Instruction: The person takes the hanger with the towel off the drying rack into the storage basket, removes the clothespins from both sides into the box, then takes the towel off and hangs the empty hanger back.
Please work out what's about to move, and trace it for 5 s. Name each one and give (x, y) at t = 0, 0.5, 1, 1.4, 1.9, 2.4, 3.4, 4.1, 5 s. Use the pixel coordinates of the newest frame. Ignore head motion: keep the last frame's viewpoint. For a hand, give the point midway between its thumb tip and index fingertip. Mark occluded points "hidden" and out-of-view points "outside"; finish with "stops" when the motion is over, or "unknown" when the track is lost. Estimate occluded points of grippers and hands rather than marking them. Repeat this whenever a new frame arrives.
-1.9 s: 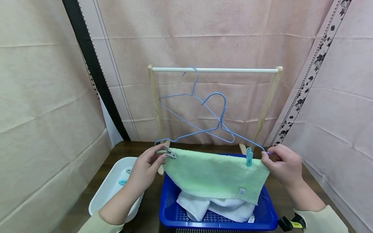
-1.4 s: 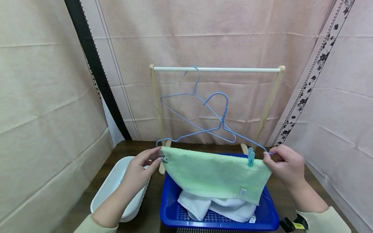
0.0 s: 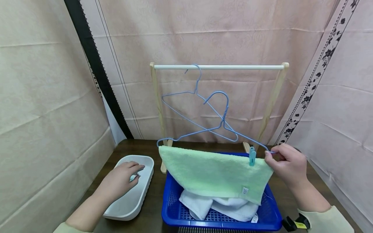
gray clothespin: (137, 174) (131, 183) (130, 187) (128, 189) (127, 191) (128, 191) hidden hidden hidden
left hand: (141, 172) (135, 179) (131, 186) (127, 189) (126, 192) (126, 191) (132, 182) (145, 175) (162, 173)

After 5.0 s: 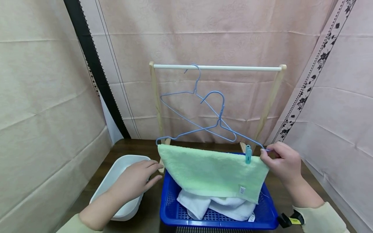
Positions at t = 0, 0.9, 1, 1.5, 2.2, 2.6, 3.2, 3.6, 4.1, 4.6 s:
blue wire hanger: (219, 122) (218, 124) (218, 124) (217, 124) (215, 125) stops
green towel: (213, 173) (213, 174) (213, 174) (214, 175) (215, 182) (215, 184) (218, 187) stops
left hand: (161, 172) (196, 164) (199, 163) (212, 159) (228, 156) (238, 154) (244, 155) (245, 156) (246, 157) (246, 159)

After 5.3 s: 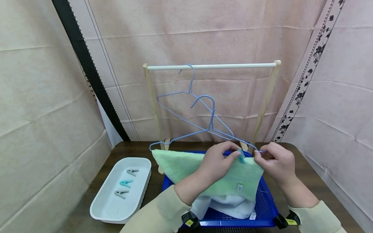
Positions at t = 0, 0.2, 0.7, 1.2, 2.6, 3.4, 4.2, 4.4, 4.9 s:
green towel: (217, 186) (217, 186) (216, 185) (215, 183) (212, 174) stops
teal clothespin: (241, 156) (241, 155) (243, 151) (241, 152) (213, 153) (190, 160) (166, 167) (160, 169) (145, 174)
left hand: (240, 152) (239, 150) (240, 148) (239, 149) (212, 151) (191, 160) (168, 167) (162, 169) (148, 174)

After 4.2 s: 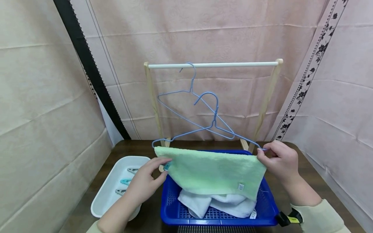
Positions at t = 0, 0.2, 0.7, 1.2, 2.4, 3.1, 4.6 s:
teal clothespin: (167, 166) (160, 168) (145, 173) (136, 179) (121, 195) (121, 201) (119, 203)
left hand: (169, 166) (162, 168) (148, 173) (141, 179) (123, 198) (121, 205) (119, 203)

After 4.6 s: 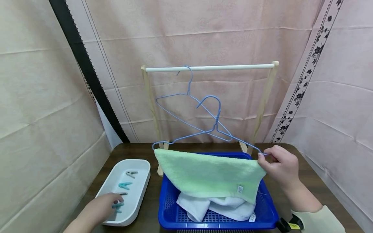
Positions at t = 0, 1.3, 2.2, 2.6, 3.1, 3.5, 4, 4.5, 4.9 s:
blue wire hanger: (216, 127) (216, 124) (218, 121) (218, 120) stops
left hand: (117, 207) (147, 164) (156, 154) (157, 154) (158, 156) (160, 159) (164, 164) (170, 170) (172, 173)

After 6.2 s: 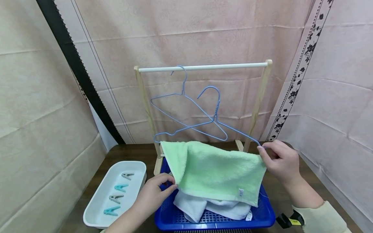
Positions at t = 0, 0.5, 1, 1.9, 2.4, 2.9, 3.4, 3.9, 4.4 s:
left hand: (176, 186) (175, 186) (169, 178) (155, 150) (154, 145) (157, 151) (163, 160) (170, 169) (176, 177)

